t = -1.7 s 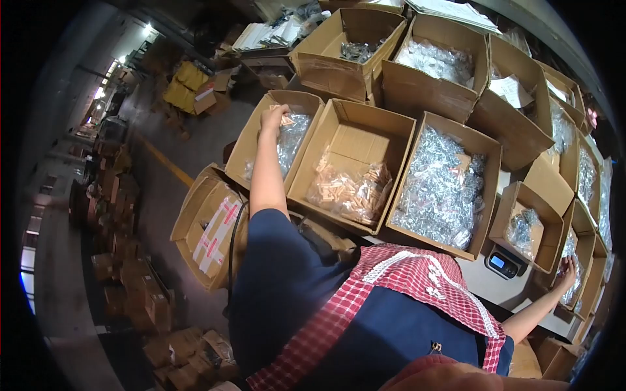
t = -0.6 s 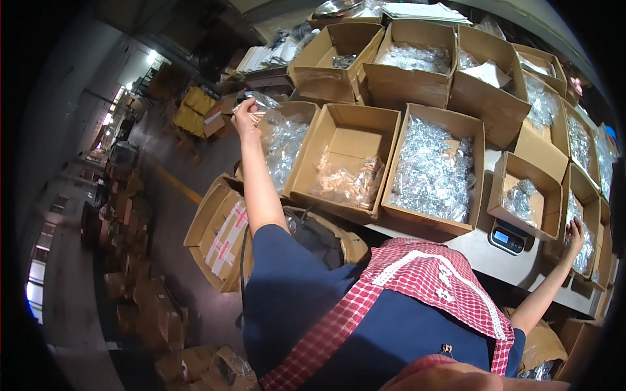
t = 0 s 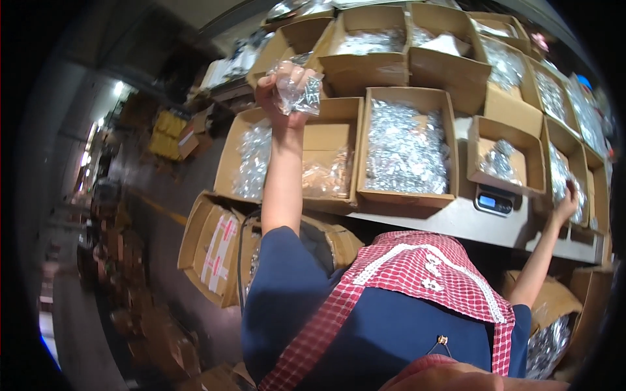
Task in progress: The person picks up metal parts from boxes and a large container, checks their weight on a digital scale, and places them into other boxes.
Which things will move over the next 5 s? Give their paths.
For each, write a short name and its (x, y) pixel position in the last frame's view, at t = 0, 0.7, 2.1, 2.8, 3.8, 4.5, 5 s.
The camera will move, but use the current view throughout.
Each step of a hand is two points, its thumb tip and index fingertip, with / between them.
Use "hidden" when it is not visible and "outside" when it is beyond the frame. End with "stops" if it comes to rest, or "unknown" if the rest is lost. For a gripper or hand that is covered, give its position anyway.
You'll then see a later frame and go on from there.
small bags of dowels and screws: (297, 92) (511, 151) hidden hidden hidden hidden hidden
clear bag of metal brackets: hidden hidden (548, 159) (538, 142) (502, 123) (499, 138) (499, 138)
clear bag of metal brackets: hidden hidden hidden hidden (263, 280) (264, 297) (319, 256)
left hand: (268, 79)/(279, 87) (508, 140)/(512, 125) (319, 205)/(309, 197) (278, 258)/(278, 252) (262, 284)/(258, 280) (290, 307)/(280, 303) (260, 210)/(248, 199)
right hand: (567, 188)/(570, 181) (534, 367)/(539, 367) (573, 169)/(570, 167) (535, 160)/(544, 143) (533, 105)/(524, 103) (539, 178)/(535, 171) (550, 210)/(550, 199)

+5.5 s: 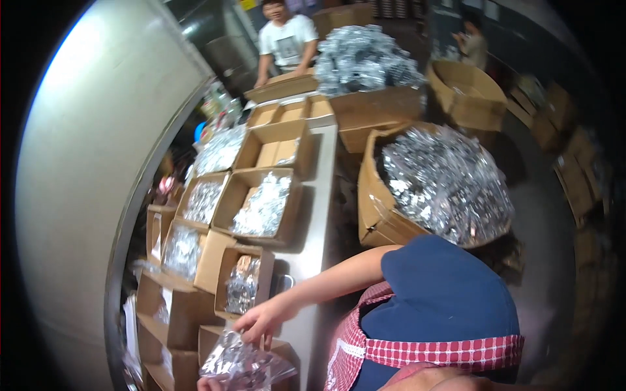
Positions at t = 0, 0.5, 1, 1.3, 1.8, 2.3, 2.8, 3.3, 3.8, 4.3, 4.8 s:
clear bag of metal brackets: (245, 364) (264, 309) (268, 343) (258, 345) (267, 342) (302, 282) (238, 241) (242, 276) stops
left hand: (211, 380)/(215, 377) (280, 342)/(274, 325) (240, 340)/(241, 345) (246, 360)/(248, 348) (250, 359)/(249, 351) (281, 371)/(276, 365) (309, 383)/(300, 371) (211, 371)/(206, 360) unknown
right hand: (248, 342)/(236, 340) (258, 293)/(252, 293) (269, 330)/(264, 330) (262, 324)/(257, 326) (276, 325)/(264, 321) (309, 266)/(299, 263) (241, 230)/(237, 234) (317, 217)/(312, 211) (366, 242)/(362, 239) (336, 243)/(331, 241) (274, 232)/(280, 241)

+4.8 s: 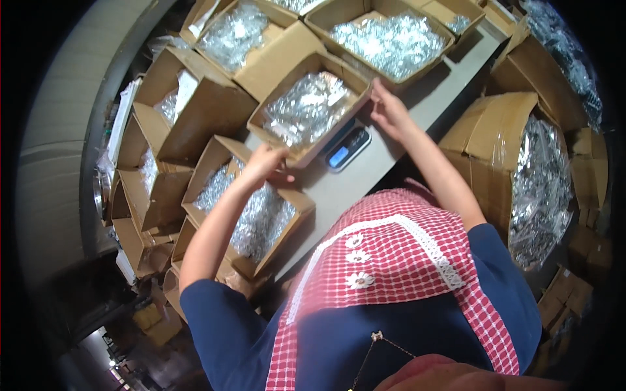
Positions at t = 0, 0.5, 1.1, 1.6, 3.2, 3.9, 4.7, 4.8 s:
small cardboard box: (309, 109) (351, 82) hidden outside hidden hidden hidden hidden
clear bag of metal brackets: (306, 108) (344, 86) hidden outside hidden hidden hidden hidden
small bag of dark metal parts: hidden hidden hidden hidden hidden (161, 217) (164, 182) (165, 176)
left hand: (285, 151)/(283, 156) (263, 128)/(250, 107) (235, 161)/(213, 153) (251, 162)/(236, 150) (143, 223)/(136, 217) (162, 229)/(160, 228) (165, 173)/(163, 166) (167, 181)/(166, 178)
right hand: (376, 85)/(368, 95) (416, 62)/(393, 74) unknown

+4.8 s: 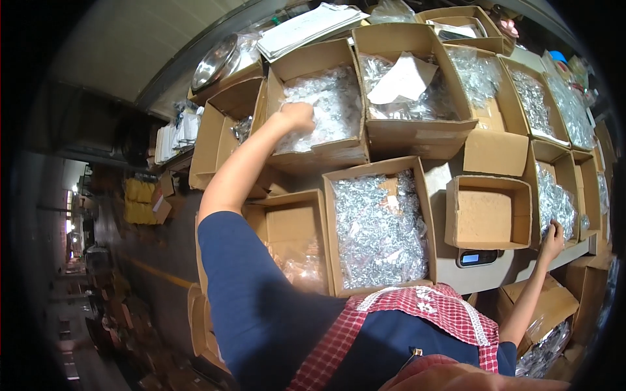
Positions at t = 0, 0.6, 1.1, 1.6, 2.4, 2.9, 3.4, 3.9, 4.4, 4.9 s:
small bag of dark metal parts: (311, 120) (402, 110) (487, 217) stops
small bag of white parts: (313, 121) (411, 113) (502, 220) stops
bunch of small hardware bags: hidden hidden hidden (393, 48) (466, 98) (509, 107) (523, 97) (529, 107) (528, 106) (526, 117)
left hand: (308, 126)/(307, 121) (422, 101)/(419, 103) (432, 86)/(432, 88) (404, 38)/(411, 40) (484, 102)/(480, 100) (521, 119)/(517, 111) (544, 95)/(544, 95) (543, 94)/(549, 98) (539, 100)/(545, 107) (543, 115)/(550, 112)
right hand: (554, 226)/(553, 220) (552, 224)/(552, 217) (551, 229)/(550, 223) (547, 227)/(548, 222) (545, 231)/(548, 223) stops

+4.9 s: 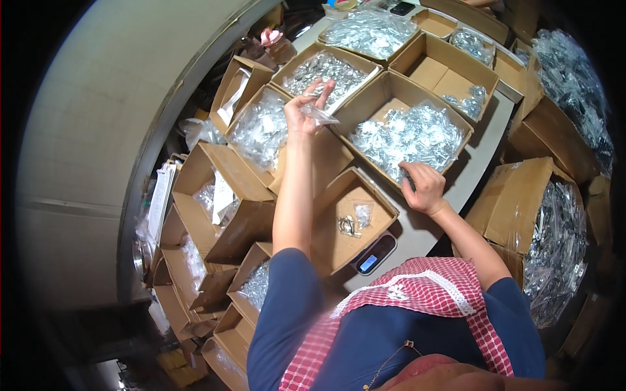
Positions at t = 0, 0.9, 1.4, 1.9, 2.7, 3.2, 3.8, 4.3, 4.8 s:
bunch of small hardware bags: (317, 106) (337, 237) (336, 232) (345, 208) (334, 230) (334, 230) hidden hidden hidden
small bags of silver screws: hidden (391, 49) (393, 47) (387, 141) (441, 66) (381, 115) (332, 227) stops
small bags of dowels and screws: hidden hidden hidden hidden hidden hidden hidden (267, 263) (229, 340)
left hand: (309, 98)/(321, 80) (337, 220)/(344, 212) (332, 211)/(336, 205) (332, 200)/(336, 190) (285, 250)/(281, 238) (242, 295)/(236, 285) (259, 281)/(254, 273) (267, 263)/(264, 261) (225, 332)/(224, 330)
right hand: (408, 178)/(405, 166) (391, 51)/(389, 49) (389, 41)/(387, 44) (376, 140)/(364, 139) (441, 53)/(425, 53) (375, 115)/(373, 118) (301, 341)/(284, 328) outside outside

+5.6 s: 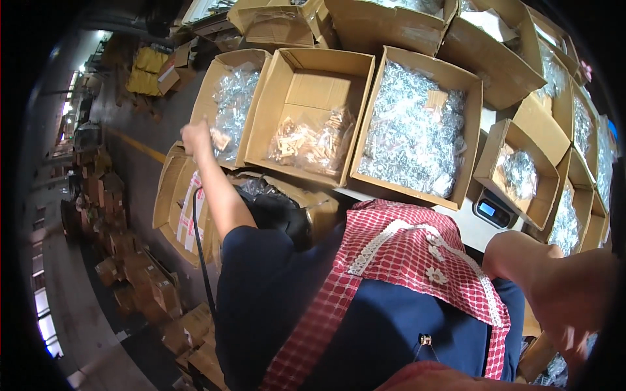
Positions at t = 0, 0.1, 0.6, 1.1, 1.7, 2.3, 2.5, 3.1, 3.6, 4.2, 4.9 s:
small bags of dowels and screws: (217, 140) (216, 150) (212, 100) (491, 110) (526, 176) (526, 176) (526, 176) (526, 176) hidden hidden hidden
clear bag of metal brackets: hidden hidden hidden hidden hidden (243, 259) (243, 263) (274, 311) (525, 195) (526, 178) (526, 178)
left hand: (203, 119)/(195, 131) (205, 128)/(195, 139) (194, 79)/(203, 78) (485, 87)/(501, 80) (421, 197)/(425, 181) (261, 263)/(245, 256) (264, 267)/(251, 258) (262, 317)/(256, 316) (533, 239)/(533, 224) (467, 263)/(468, 258) (469, 264)/(469, 260)
right hand: (556, 379)/(547, 390) (554, 381)/outside outside outside outside (515, 332)/(519, 312) (512, 321)/(514, 308) (512, 299)/(513, 292) (524, 331)/(536, 329) (475, 349)/(485, 350) (485, 381)/(486, 379)

